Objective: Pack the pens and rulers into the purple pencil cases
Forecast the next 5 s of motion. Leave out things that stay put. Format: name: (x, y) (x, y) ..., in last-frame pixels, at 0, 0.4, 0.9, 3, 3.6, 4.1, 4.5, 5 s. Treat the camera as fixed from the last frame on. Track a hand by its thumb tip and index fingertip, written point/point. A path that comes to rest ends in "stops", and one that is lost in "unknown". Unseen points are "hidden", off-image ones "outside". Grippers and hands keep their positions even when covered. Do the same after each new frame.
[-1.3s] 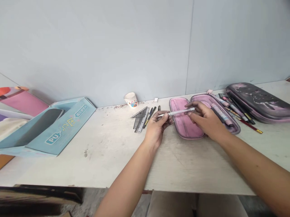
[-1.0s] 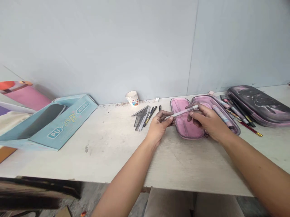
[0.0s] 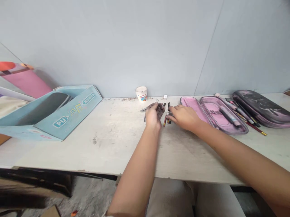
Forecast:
white pen with pink top: (179, 114) (168, 118) (191, 105) hidden (204, 100) (202, 106) (194, 112) (193, 112)
left hand: (158, 103)/(156, 104) (160, 104)/(159, 104) (185, 110)/(184, 107) (152, 102)/(153, 100) (182, 114)/(186, 113) (183, 115)/(185, 115) (183, 118)/(186, 113) (182, 117)/(186, 113)
right hand: (168, 115)/(171, 112) (175, 122)/(174, 123) (198, 106)/(197, 107) (164, 118)/(163, 116) (211, 101)/(211, 98) (211, 105)/(209, 103) (202, 108)/(203, 115) (204, 107)/(203, 113)

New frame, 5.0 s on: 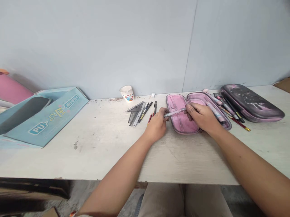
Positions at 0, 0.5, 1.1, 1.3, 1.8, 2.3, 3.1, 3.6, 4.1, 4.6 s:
white pen with pink top: (176, 112) (175, 113) (175, 113) (175, 114) (176, 112) (182, 101) (186, 112) (184, 116) (214, 95) (212, 105)
left hand: (165, 118)/(169, 114) (165, 118)/(168, 113) (165, 119)/(168, 113) (166, 119)/(169, 113) (167, 119)/(169, 112) (167, 111)/(162, 102) (180, 124)/(176, 128) (186, 116)/(186, 126) (211, 106)/(212, 105) (162, 108)/(162, 108)
right hand: (185, 108)/(186, 113) (184, 109)/(184, 113) (183, 110)/(184, 114) (183, 111)/(183, 113) (183, 111)/(182, 112) (193, 100)/(191, 111) (195, 98)/(197, 95) (186, 101)/(178, 109) (211, 98)/(208, 101) (206, 108)/(209, 106)

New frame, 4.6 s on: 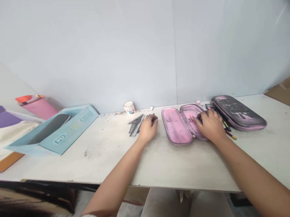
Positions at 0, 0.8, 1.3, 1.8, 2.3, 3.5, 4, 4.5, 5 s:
white pen with pink top: (200, 116) (199, 128) stops
black and white pen: (144, 119) (145, 115) (175, 118) (200, 123) stops
red pencil: (150, 129) (150, 129) (150, 129) (150, 129) (150, 129) (174, 118) (174, 114) (167, 125) (166, 129)
small white pencil sharpener: (151, 108) (151, 108) (151, 108) (151, 108) (151, 108) (151, 108) (154, 114) (158, 124) (157, 127)
left hand: (157, 121)/(158, 120) (146, 115)/(147, 117) (175, 118)/(176, 116) (176, 124)/(178, 125) (140, 127)/(143, 125) (149, 107)/(148, 108) (155, 106)/(153, 108) (156, 120)/(160, 125) (159, 127)/(161, 127)
right hand: (196, 119)/(200, 117) (151, 117)/(153, 117) (177, 118)/(180, 118) (198, 125)/(202, 124) (149, 132)/(152, 131) (177, 121)/(178, 122) (181, 118)/(180, 120) (174, 126)/(171, 126) (172, 131)/(169, 129)

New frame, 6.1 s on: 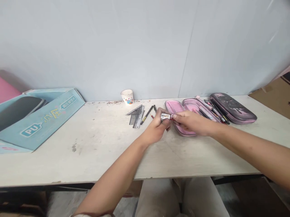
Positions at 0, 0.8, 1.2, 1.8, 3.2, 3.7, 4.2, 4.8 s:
red pencil: (173, 117) (168, 113) (170, 114) (167, 112) (173, 115) (173, 116) (199, 107) hidden
small white pencil sharpener: (165, 116) (162, 113) (164, 114) (160, 112) (163, 113) (166, 113) (170, 114) (127, 115)
left hand: (173, 120)/(170, 119) (169, 111)/(165, 115) (170, 114)/(167, 115) (167, 110)/(164, 114) (164, 111)/(165, 113) (166, 112)/(167, 115) (171, 113)/(169, 114) (132, 114)/(132, 115)
right hand: (173, 119)/(178, 127) (173, 116)/(173, 119) (170, 113)/(173, 121) (171, 115)/(172, 118) (176, 115)/(173, 110) (178, 117)/(170, 110) (200, 107)/(200, 105) (158, 106)/(158, 105)

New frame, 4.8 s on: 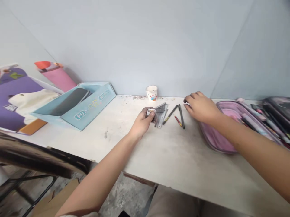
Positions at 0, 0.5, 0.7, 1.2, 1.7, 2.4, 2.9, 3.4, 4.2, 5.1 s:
short red pencil: (179, 121) (179, 121) (179, 121) (179, 121) (179, 121) (179, 121) (179, 121) (203, 122) (257, 122) (252, 129)
small white pencil sharpener: (151, 112) (113, 105) (110, 98) (118, 101) (126, 104) (235, 96) (236, 100) (237, 104) stops
printed paper cup: (152, 93) (145, 98) (132, 109) (131, 111) (146, 98) (149, 93) stops
left hand: (156, 111)/(156, 111) (116, 107)/(118, 108) (114, 103)/(114, 102) (119, 111)/(122, 107) (128, 108)/(132, 103) (224, 105)/(226, 95) (186, 96)/(186, 95) (172, 117)/(171, 119) (263, 127)/(263, 120) (181, 115)/(184, 113)
right hand: (185, 104)/(185, 103) (148, 98)/(148, 97) (139, 110)/(137, 109) (138, 112)/(134, 113) (147, 100)/(146, 97) (242, 99)/(237, 95) (215, 106)/(211, 104) (175, 118)/(176, 116) (258, 123)/(260, 123) (189, 116)/(190, 114)

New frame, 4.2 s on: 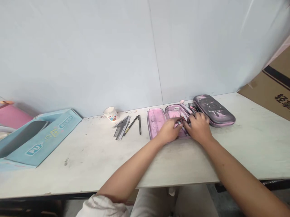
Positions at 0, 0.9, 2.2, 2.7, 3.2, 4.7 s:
short red pencil: (183, 121) (179, 127) hidden hidden hidden hidden
black pen: (140, 125) (141, 126) (196, 125) (211, 130) (252, 128) hidden
left hand: (182, 125)/(184, 119) (136, 129)/(139, 126) (191, 131)/(192, 124) (196, 135)/(199, 132) (224, 138)/(225, 135) (132, 130)/(128, 128)
right hand: (184, 121)/(188, 120) (141, 128)/(144, 126) (209, 135)/(209, 131) (238, 143)/(232, 138) outside/(287, 134) (163, 124)/(167, 121)

